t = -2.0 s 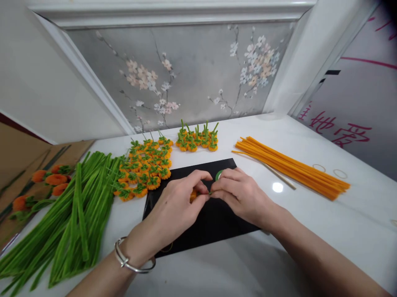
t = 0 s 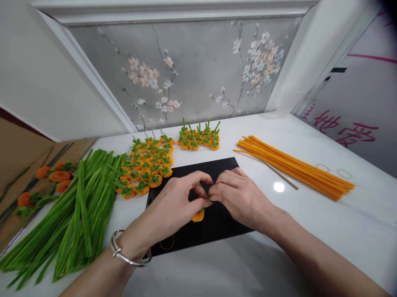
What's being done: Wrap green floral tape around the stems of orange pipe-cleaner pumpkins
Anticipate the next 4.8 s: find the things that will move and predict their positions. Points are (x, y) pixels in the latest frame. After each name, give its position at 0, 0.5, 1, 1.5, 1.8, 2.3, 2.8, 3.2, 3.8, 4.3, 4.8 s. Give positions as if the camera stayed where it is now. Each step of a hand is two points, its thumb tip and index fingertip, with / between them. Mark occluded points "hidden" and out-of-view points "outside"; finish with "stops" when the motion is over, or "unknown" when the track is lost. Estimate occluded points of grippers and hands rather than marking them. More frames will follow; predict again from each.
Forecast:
orange pipe-cleaner pumpkin: (198, 215) (197, 219) (197, 214) (194, 218) (193, 218) (197, 214) (196, 205) (192, 197) (187, 187) (190, 188) (185, 189)
left hand: (209, 199)/(215, 186) (212, 206)/(214, 192) (210, 200)/(216, 188) (212, 203)/(215, 189) (212, 204)/(214, 190) (210, 199)/(214, 189) (213, 192)/(213, 184) (204, 185)/(209, 179) (205, 174)/(202, 170) (206, 173)/(205, 177) (204, 174)/(202, 182)
right hand: (214, 191)/(212, 199) (217, 194)/(213, 206) (218, 191)/(214, 202) (217, 191)/(214, 203) (219, 190)/(213, 202) (217, 190)/(214, 199) (218, 184)/(211, 191) (211, 180)/(207, 187) (207, 171)/(205, 176) stops

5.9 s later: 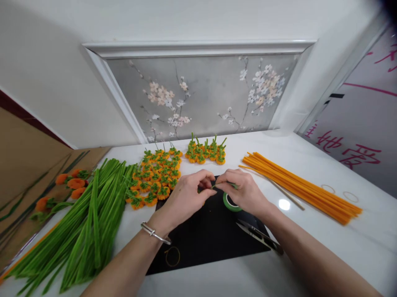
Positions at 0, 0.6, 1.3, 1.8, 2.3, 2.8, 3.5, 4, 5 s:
metal thread snips: (259, 235) (259, 235) (259, 235) (259, 235) (259, 235) (259, 235) (259, 235) (259, 235) (249, 228)
left hand: (214, 191)/(216, 183) (212, 191)/(215, 187) (209, 191)/(215, 187) (213, 190)/(216, 186) (210, 188)/(214, 184) (209, 190)/(214, 187) (216, 195)/(218, 188) (212, 191)/(215, 187) (216, 190)/(211, 192)
right hand: (218, 184)/(217, 189) (217, 185)/(216, 191) (217, 188)/(214, 194) (217, 186)/(215, 193) (218, 185)/(215, 191) (217, 186)/(215, 193) (217, 186)/(217, 192) (219, 186)/(214, 192) (254, 234)/(251, 237)

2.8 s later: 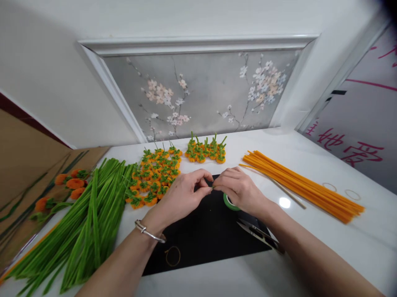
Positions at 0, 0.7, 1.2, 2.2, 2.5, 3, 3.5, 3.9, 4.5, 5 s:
orange pipe-cleaner pumpkin: hidden hidden (196, 203) (203, 208) (204, 214) (203, 215) (205, 216) (206, 207) (204, 205) (204, 210)
metal thread snips: (259, 234) (259, 234) (259, 234) (249, 228) (235, 222) (222, 216) (226, 213) (246, 220) stops
left hand: (209, 189)/(214, 186) (216, 195)/(218, 187) (212, 190)/(215, 186) (216, 190)/(211, 192) (218, 193)/(212, 193) (215, 196)/(211, 196) (218, 199)/(214, 200) (215, 188)/(210, 190) (216, 190)/(213, 176) (214, 194)/(219, 177)
right hand: (217, 186)/(215, 192) (217, 185)/(217, 191) (219, 185)/(214, 191) (254, 233)/(252, 236) (231, 200)/(226, 217) (222, 200)/(211, 214) (222, 195)/(217, 214) (248, 223)/(240, 221) (243, 212)/(234, 201) (219, 196)/(214, 183)

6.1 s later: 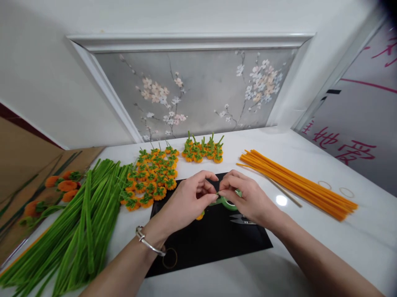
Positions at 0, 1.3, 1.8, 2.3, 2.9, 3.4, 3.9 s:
left hand: (216, 196)/(221, 183) (220, 196)/(218, 188) (212, 196)/(218, 189) (218, 198)/(220, 194) (212, 197)/(219, 194) (209, 196)/(218, 191) (213, 199)/(220, 194)

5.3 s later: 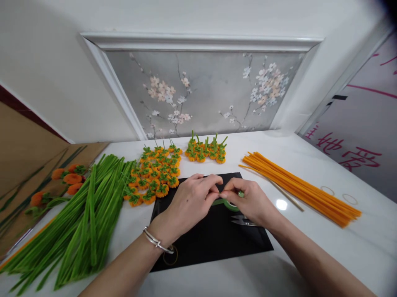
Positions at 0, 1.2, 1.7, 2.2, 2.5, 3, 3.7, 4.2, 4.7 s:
orange pipe-cleaner pumpkin: hidden (210, 209) (215, 171) (192, 162) (193, 163) (188, 163) (190, 163) hidden hidden
orange pipe-cleaner pumpkin: hidden hidden hidden hidden hidden (175, 158) (176, 158) (175, 154) (195, 171)
left hand: (213, 190)/(222, 187) (224, 195)/(221, 188) (212, 175)/(213, 176) (210, 185)/(213, 184) (210, 188)/(215, 187) (212, 191)/(218, 189) (213, 192)/(219, 191) (192, 168)/(199, 171) (204, 170)/(201, 166)
right hand: (223, 193)/(227, 200) (223, 189)/(221, 190) (232, 159)/(232, 161) (186, 150)/(185, 153) (182, 152)/(182, 155) (176, 149)/(172, 152) (183, 149)/(179, 146) (190, 147)/(190, 149) (210, 175)/(209, 171)

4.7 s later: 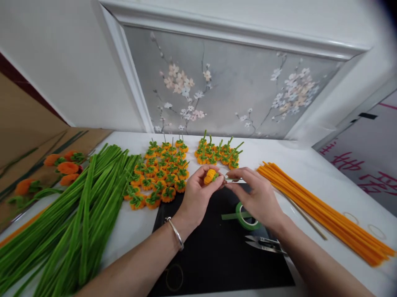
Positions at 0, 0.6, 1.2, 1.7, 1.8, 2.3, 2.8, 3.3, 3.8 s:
orange pipe-cleaner pumpkin: (212, 176) (214, 179) (212, 177) (212, 177) (211, 177) (210, 177) (206, 180) (197, 167) (186, 157)
left hand: (224, 178)/(220, 172) (227, 180)/(222, 173) (226, 178)/(220, 170) (225, 178)/(220, 171) (225, 178)/(219, 171) (224, 177)/(219, 170) (227, 180)/(217, 166) (228, 185)/(217, 170) (222, 183)/(220, 177)
right hand: (228, 183)/(227, 178) (230, 180)/(230, 187) (237, 173)/(231, 185) (232, 181)/(229, 185) (232, 180)/(228, 184) (234, 177)/(234, 190) (233, 181)/(227, 184) (220, 161)/(216, 162) (195, 146)/(194, 149)

